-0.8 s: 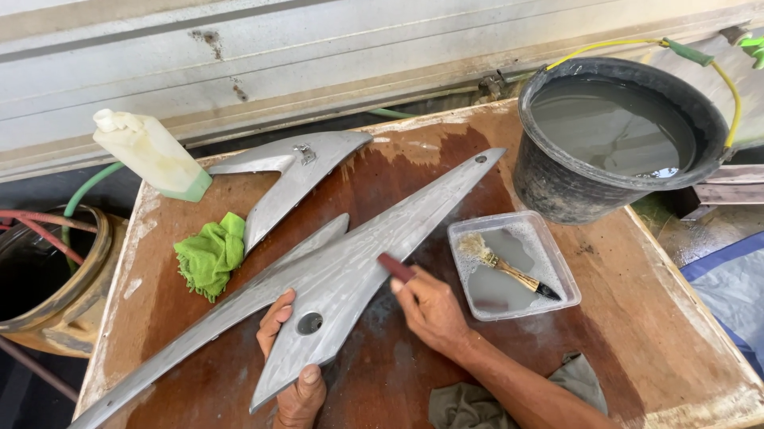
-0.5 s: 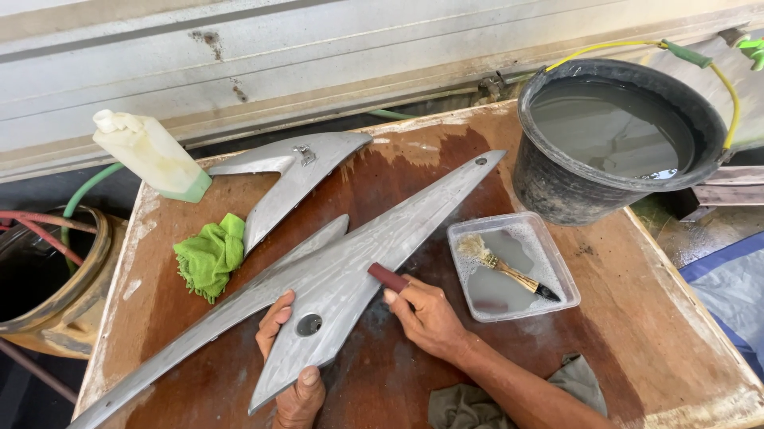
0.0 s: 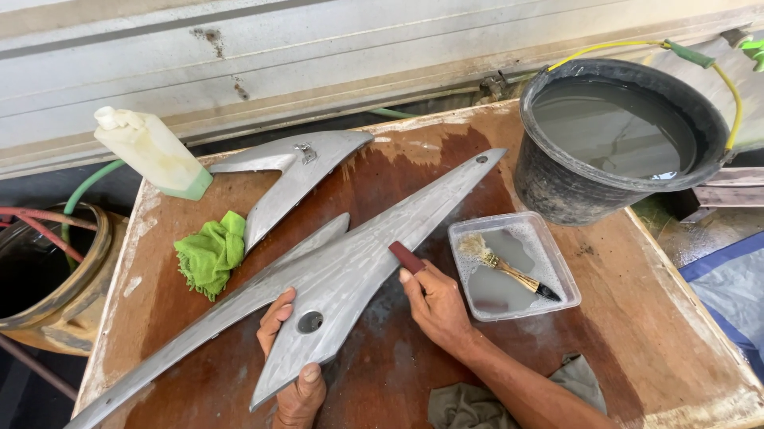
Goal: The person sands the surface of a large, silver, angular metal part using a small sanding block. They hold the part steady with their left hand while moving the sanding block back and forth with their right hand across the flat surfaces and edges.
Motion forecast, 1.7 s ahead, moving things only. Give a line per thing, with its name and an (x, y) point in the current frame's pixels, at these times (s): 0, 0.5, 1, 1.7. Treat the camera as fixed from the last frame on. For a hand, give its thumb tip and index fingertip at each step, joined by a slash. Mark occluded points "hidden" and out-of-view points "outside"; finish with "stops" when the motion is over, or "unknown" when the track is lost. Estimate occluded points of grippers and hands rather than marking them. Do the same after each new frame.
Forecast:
small dark red sanding block: (406, 257) (393, 270) (411, 254) (401, 265)
right hand: (403, 278)/(409, 294) (392, 290)/(390, 297) (408, 273)/(410, 288) (401, 284)/(396, 291)

